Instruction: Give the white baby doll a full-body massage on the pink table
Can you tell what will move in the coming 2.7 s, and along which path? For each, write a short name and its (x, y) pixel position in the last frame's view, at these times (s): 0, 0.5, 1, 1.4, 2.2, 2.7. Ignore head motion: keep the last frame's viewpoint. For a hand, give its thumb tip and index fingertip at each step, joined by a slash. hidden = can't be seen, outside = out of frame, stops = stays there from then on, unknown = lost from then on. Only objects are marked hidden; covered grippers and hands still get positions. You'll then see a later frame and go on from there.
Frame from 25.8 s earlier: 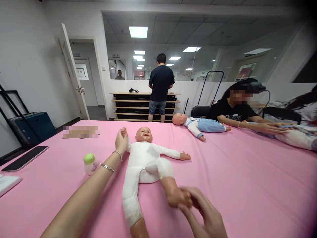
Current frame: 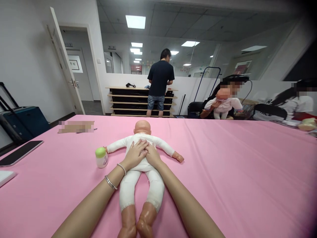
left hand: (146, 151)/(149, 143) (142, 148)/(144, 141) (132, 144)/(134, 137) (123, 143)/(119, 134) (124, 145)/(123, 138) (123, 145)/(121, 137)
right hand: (145, 150)/(139, 143) (145, 150)/(143, 140) (153, 144)/(150, 137) (166, 145)/(168, 137) (162, 147)/(163, 139) (163, 146)/(165, 136)

